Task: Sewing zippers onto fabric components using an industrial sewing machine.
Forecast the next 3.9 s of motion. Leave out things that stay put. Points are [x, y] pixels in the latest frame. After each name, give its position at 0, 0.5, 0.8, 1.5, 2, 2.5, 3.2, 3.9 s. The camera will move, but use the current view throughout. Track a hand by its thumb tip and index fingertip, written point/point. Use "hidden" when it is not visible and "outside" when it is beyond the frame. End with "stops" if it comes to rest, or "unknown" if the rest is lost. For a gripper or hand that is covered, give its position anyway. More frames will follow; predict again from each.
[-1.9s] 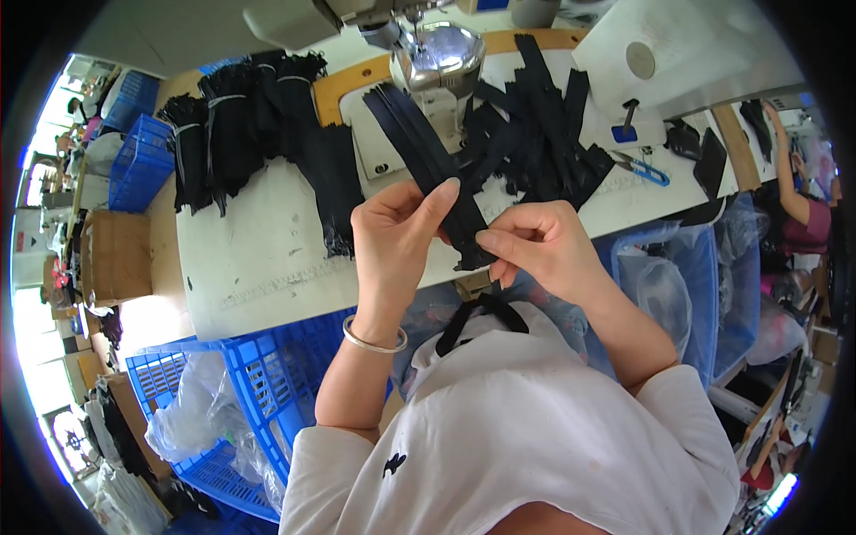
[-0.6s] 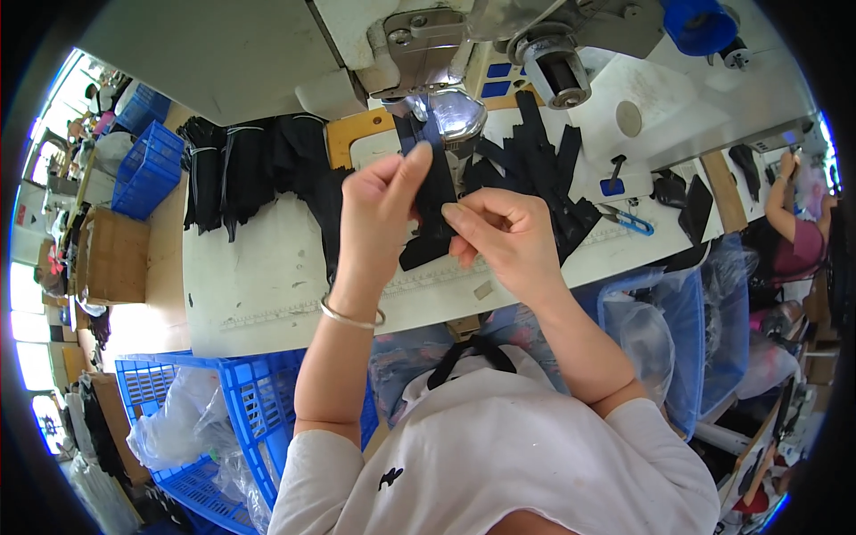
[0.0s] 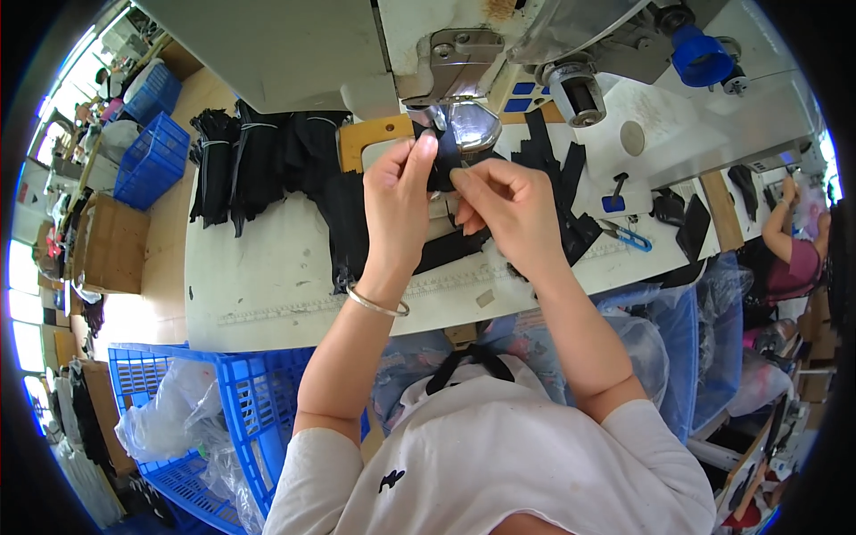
black zipper: [440, 154] [424, 140] [410, 125] [321, 244] stops
black zipper: hidden hidden hidden [576, 168] [546, 249] [503, 253] [503, 271] [437, 238]
left hand: [427, 137]/[427, 175] [405, 106]/[417, 107] [399, 98]/[406, 126] [309, 260]/[307, 265] [517, 267]/[539, 242] [494, 249]/[482, 258] [442, 270]/[437, 270] [451, 274]/[455, 285]
right hand: [457, 176]/[456, 194] [501, 267]/[495, 280] [555, 231]/[550, 233] [594, 180]/[588, 164] [559, 237]/[565, 217] [518, 317]/[514, 309] [526, 319]/[526, 314] [470, 290]/[474, 291]

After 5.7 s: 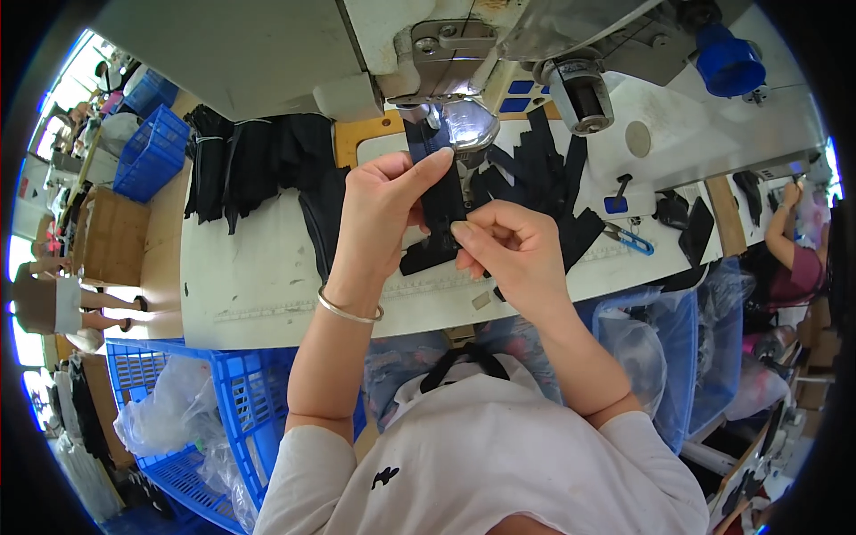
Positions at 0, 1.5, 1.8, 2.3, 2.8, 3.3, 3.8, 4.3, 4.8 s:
black zipper: [437, 185] [391, 119] [271, 201] [312, 244] stops
black zipper: hidden hidden hidden [582, 141] [654, 162] [509, 255] [535, 268] [473, 276] [437, 251]
black fabric strip: hidden hidden hidden hidden hidden hidden [445, 248] [434, 265] hidden
left hand: [440, 151]/[439, 181] [362, 96]/[374, 120] [271, 219]/[284, 248] [458, 265]/[443, 229] [570, 209]/[579, 173] [507, 258]/[496, 262] [434, 267]/[430, 251] [434, 283]/[438, 282] [441, 285]/[451, 290]
right hand: [459, 229]/[462, 242] [560, 185]/[554, 185] [541, 199]/[545, 173] [588, 170]/[585, 164] [666, 163]/[664, 146] [527, 339]/[521, 339] [544, 325]/[541, 306] [505, 318]/[504, 312] [468, 299]/[469, 301]

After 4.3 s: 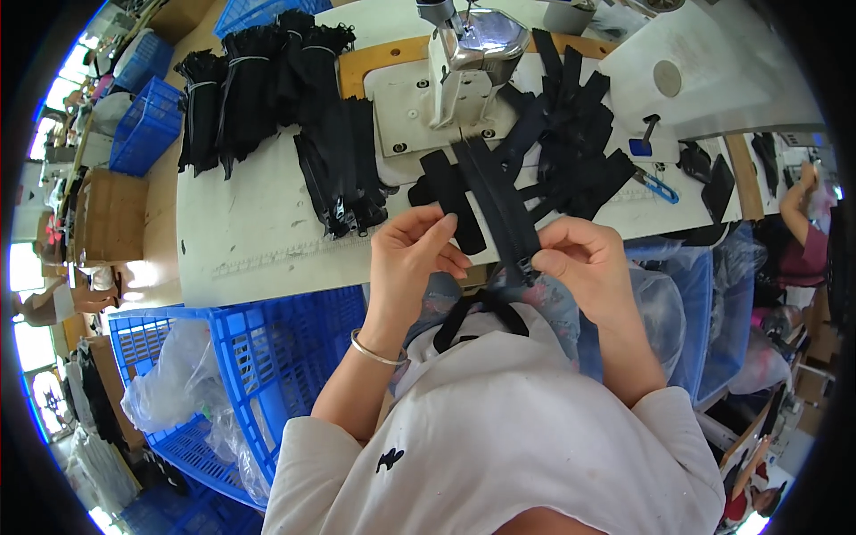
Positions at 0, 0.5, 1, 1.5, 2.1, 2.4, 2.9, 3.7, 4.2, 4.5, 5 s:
black zipper: [498, 207] [455, 182] [464, 182] [458, 176] [460, 106] [460, 103] [459, 86] [437, 58] [259, 83] [339, 161] [319, 171]
left hand: [453, 217]/[455, 217] [461, 219]/[470, 225] [480, 221]/[482, 220] [472, 195]/[471, 205] [453, 79]/[455, 108] [453, 65]/[452, 91] [452, 92]/[453, 128] [416, 13]/[432, 23] [277, 117]/[291, 153] [346, 186]/[346, 196] [540, 165]/[533, 121]
right hand: [533, 256]/[532, 249] [490, 235]/[491, 238] [497, 239]/[494, 245] [496, 232]/[492, 241] [492, 161]/[483, 166] [487, 141]/[478, 148] [487, 129]/[481, 148] [511, 203]/[504, 214] [579, 115]/[582, 96] [599, 112]/[603, 108] [667, 64]/[669, 60]

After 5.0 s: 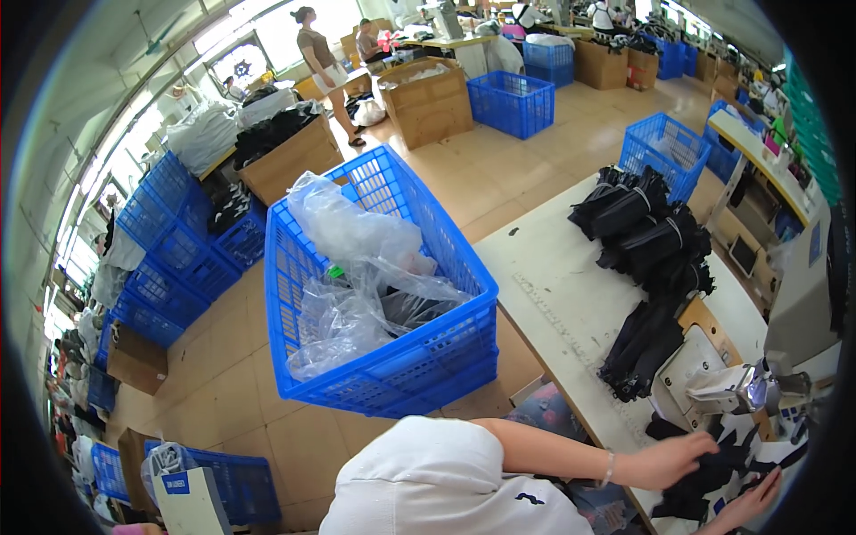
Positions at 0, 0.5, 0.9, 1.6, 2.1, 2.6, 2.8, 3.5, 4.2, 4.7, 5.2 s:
black zipper: [773, 468] [756, 502] [645, 507] [672, 494] [679, 448] [669, 436] [671, 430] [706, 410] [727, 408] [729, 402] [738, 394]
left hand: [694, 465]/[717, 443] [714, 489]/[728, 485] [689, 482]/[672, 488] [645, 431]/[653, 424] [648, 448]/[641, 458] [653, 453]/[639, 463] [655, 458]/[640, 463] [697, 418]/[678, 430] [733, 392]/[719, 407] [720, 401]/[699, 415] [736, 375]/[717, 391]
right hand: [777, 472]/[780, 470] [742, 516]/[749, 507] [649, 516]/[653, 511] [636, 523]/[642, 516] [646, 492]/[648, 490] [644, 472]/[638, 473] [647, 472]/[641, 474] [664, 463]/[659, 463] [698, 439]/[692, 440] [707, 432]/[699, 433] [725, 410]/[713, 418]

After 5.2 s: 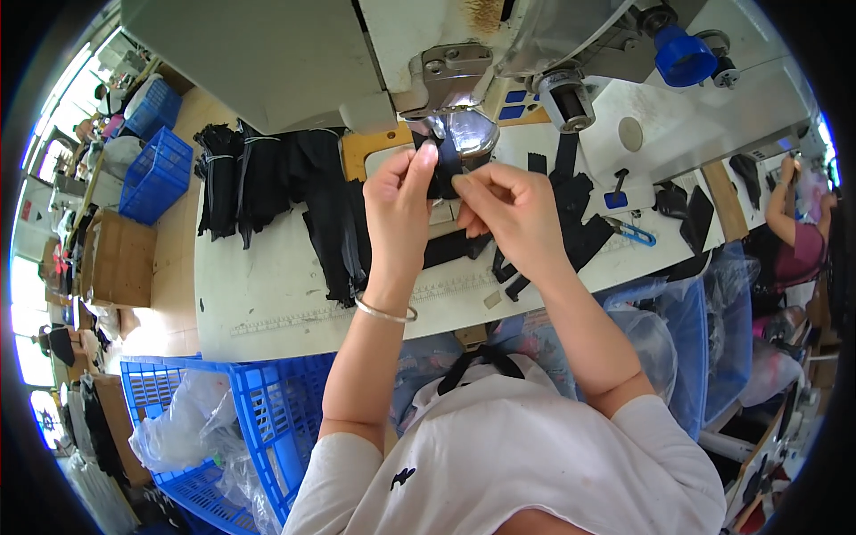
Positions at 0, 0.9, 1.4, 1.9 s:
black zipper: [443, 160] [290, 153] [328, 248] [328, 248]
black zipper: hidden hidden [574, 186] [528, 282]
left hand: [425, 146]/[426, 183] [303, 161]/[317, 194] [329, 253]/[325, 254] [537, 279]/[531, 293]
right hand: [456, 185]/[458, 202] [548, 208]/[558, 197] [581, 174]/[582, 174] [537, 321]/[542, 313]

